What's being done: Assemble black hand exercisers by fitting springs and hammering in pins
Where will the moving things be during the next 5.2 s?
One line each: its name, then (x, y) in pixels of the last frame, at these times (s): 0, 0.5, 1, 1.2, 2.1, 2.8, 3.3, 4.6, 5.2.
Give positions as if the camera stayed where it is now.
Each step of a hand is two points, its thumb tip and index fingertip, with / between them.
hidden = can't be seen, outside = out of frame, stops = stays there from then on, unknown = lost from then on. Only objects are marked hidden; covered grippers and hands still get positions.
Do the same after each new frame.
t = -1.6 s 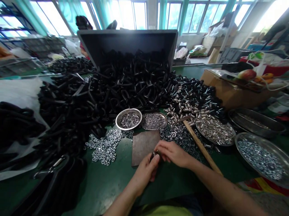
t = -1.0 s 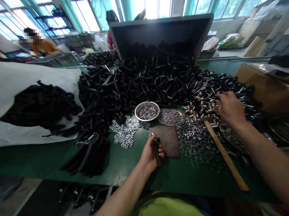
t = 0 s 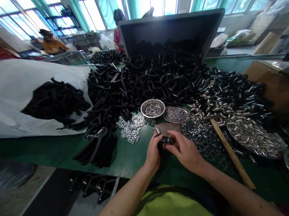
black exerciser handle with slotted head: (161, 146) (161, 138) (165, 140) (165, 140) (166, 141) (165, 138) (160, 142) (165, 141) (164, 141)
wooden-handled hammer: (228, 149) (228, 149) (228, 149) (228, 149) (228, 149) (228, 149) (228, 149) (221, 138) (189, 138)
silver coil spring: (158, 130) (166, 130) (169, 132) (169, 133) (169, 133) (168, 132) (162, 129) (170, 134) (170, 134)
adjusting screw with black knob: (169, 140) (165, 141) (167, 145) (167, 144) (168, 144) (167, 141) (156, 134) (167, 146) (167, 145)
left hand: (162, 136)/(164, 138) (170, 143)/(161, 134) (172, 149)/(164, 135) (170, 148)/(164, 136) (171, 149)/(167, 133) (171, 143)/(165, 131) (154, 131)/(161, 134) (169, 150)/(164, 137) (169, 149)/(164, 137)
right hand: (169, 142)/(166, 136) (163, 126)/(165, 131) (157, 110)/(157, 111) (158, 109)/(157, 108) (171, 122)/(169, 122) (174, 112)/(174, 112) (169, 133)/(168, 132) (209, 133)/(210, 124) (191, 140)/(184, 127)

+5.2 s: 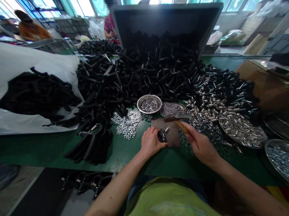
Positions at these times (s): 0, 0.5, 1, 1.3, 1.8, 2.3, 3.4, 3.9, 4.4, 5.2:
black exerciser handle with slotted head: (162, 136) (161, 137) (162, 136) (162, 137) (157, 131) (161, 134) (156, 130) (158, 129) (160, 127) (165, 136)
wooden-handled hammer: (187, 132) (178, 134) (190, 134) (184, 133) (207, 125) (218, 138) stops
silver coil spring: (167, 129) (165, 130) (166, 129) (166, 129) (161, 123) (160, 124) (160, 123) hidden hidden hidden
adjusting screw with black knob: (164, 140) (164, 140) (165, 140) (165, 141) (165, 130) (166, 131) (163, 129) (166, 128) (169, 127) (172, 134)
left hand: (166, 144)/(161, 133) (166, 144)/(161, 133) (167, 144)/(160, 132) (166, 145)/(160, 132) (160, 131)/(158, 132) (162, 135)/(161, 131) (158, 131)/(158, 131) unknown
right hand: (188, 134)/(182, 122) (181, 139)/(174, 128) (183, 137)/(177, 126) (183, 135)/(179, 125) (195, 124)/(197, 114) (169, 124)/(165, 120) (163, 129)/(163, 132) (163, 128)/(165, 132) (169, 119)/(163, 122) (188, 156)/(189, 154)

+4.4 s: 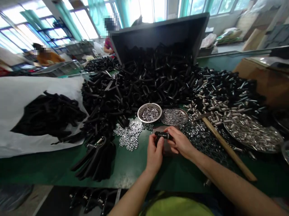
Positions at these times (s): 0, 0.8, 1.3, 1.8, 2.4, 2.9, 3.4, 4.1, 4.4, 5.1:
black exerciser handle with slotted head: (159, 137) (162, 146) (160, 149) (164, 156) (166, 154) (171, 155) (174, 155) (167, 141) (165, 138) (176, 151)
silver coil spring: hidden hidden hidden hidden (197, 191) (186, 151) (183, 146) (167, 129) (165, 127) (173, 133)
adjusting screw with black knob: (169, 137) (170, 143) (168, 146) (173, 155) (175, 158) (178, 164) (180, 166) (175, 140) (172, 137) (180, 138)
left hand: (161, 137)/(160, 138) (166, 144)/(165, 146) (164, 146)/(163, 148) (167, 157)/(166, 160) (167, 157)/(168, 158) (171, 153)/(172, 156) (174, 151)/(175, 155) (166, 138)/(167, 141) (165, 136)/(166, 138) (122, 99)/(126, 99)
right hand: (168, 129)/(163, 131) (193, 168)/(193, 165) (206, 213)/outside (176, 195)/(169, 187) (199, 186)/(193, 187) (187, 147)/(184, 146) (179, 149)/(181, 150) (176, 136)/(172, 135) (172, 134)/(168, 134) (172, 138)/(170, 139)

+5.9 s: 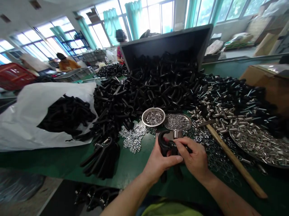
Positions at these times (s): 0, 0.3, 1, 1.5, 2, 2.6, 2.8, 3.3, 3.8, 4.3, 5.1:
black exerciser handle with slotted head: (177, 163) (178, 166) (175, 161) (172, 162) (175, 169) (170, 160) (170, 160) (170, 160) (170, 160) (171, 158) (171, 158)
black hooked exerciser handle: (163, 150) (160, 150) (160, 151) (161, 152) (163, 156) (159, 154) (159, 154) (159, 154) (159, 154) (158, 157) (158, 158)
silver coil spring: (176, 134) (176, 137) (169, 140) (171, 141) (172, 148) (168, 142) (168, 142) (168, 142) (168, 142) (166, 141) hidden
adjusting screw with black knob: (188, 149) (190, 151) (179, 149) hidden hidden (178, 151) (178, 151) (178, 151) (178, 151) hidden hidden
left hand: (182, 157)/(169, 140) (179, 155)/(166, 141) (174, 154)/(162, 135) (173, 157)/(160, 132) (173, 163)/(166, 140) (150, 122)/(151, 122) (149, 119)/(149, 119) (150, 123)/(150, 121) (154, 121)/(153, 120) (159, 143)/(157, 138) (157, 147)/(155, 141)
right hand: (177, 142)/(174, 143) (178, 144)/(175, 147) (180, 146)/(175, 144) (168, 143)/(166, 148) (166, 147)/(169, 150) (162, 121)/(164, 122) (157, 117)/(158, 116) (158, 116)/(158, 114) (170, 136)/(167, 136) (165, 140)/(165, 142) (164, 139)/(162, 140)

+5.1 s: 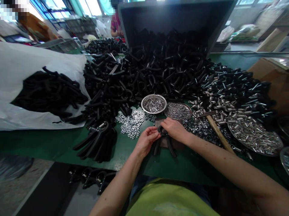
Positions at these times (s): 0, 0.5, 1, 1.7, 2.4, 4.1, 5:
black exerciser handle with slotted head: (170, 145) (171, 146) (172, 149) (171, 144) (169, 144) (161, 136) (159, 141)
black hooked exerciser handle: (157, 144) (157, 147) (157, 137) (160, 132) (159, 136) (171, 145) (171, 146)
wooden-handled hammer: (221, 136) (221, 136) (221, 136) (225, 130) (201, 156) (226, 135) (226, 135)
left hand: (159, 134)/(156, 129) (164, 134)/(161, 129) (161, 141)/(162, 134) (160, 144)/(166, 133) (159, 142)/(160, 138) (171, 112)/(172, 113) (163, 127)/(160, 127)
right hand: (165, 127)/(163, 127) (165, 130)/(164, 133) (163, 134)/(163, 135) (214, 121)/(213, 114) (195, 142)/(190, 136) (177, 108)/(176, 108) (173, 127)/(172, 128)

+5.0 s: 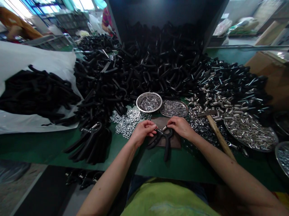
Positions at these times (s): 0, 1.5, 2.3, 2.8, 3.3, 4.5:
black exerciser handle with slotted head: (154, 140) (159, 132) (159, 131) (159, 131) (159, 135) (159, 136)
wooden-handled hammer: (220, 137) (219, 132) (183, 140) (187, 137) (191, 146) (180, 144)
left hand: (157, 126)/(154, 126) (166, 134)/(164, 134) (165, 135)/(163, 135) (165, 135)/(164, 135) (165, 139)/(163, 133) (160, 142)/(158, 141)
right hand: (169, 125)/(167, 126) (204, 128)/(204, 124) (188, 141)/(181, 127) (188, 138)/(181, 127) (195, 146)/(188, 133) (188, 148)/(179, 134)

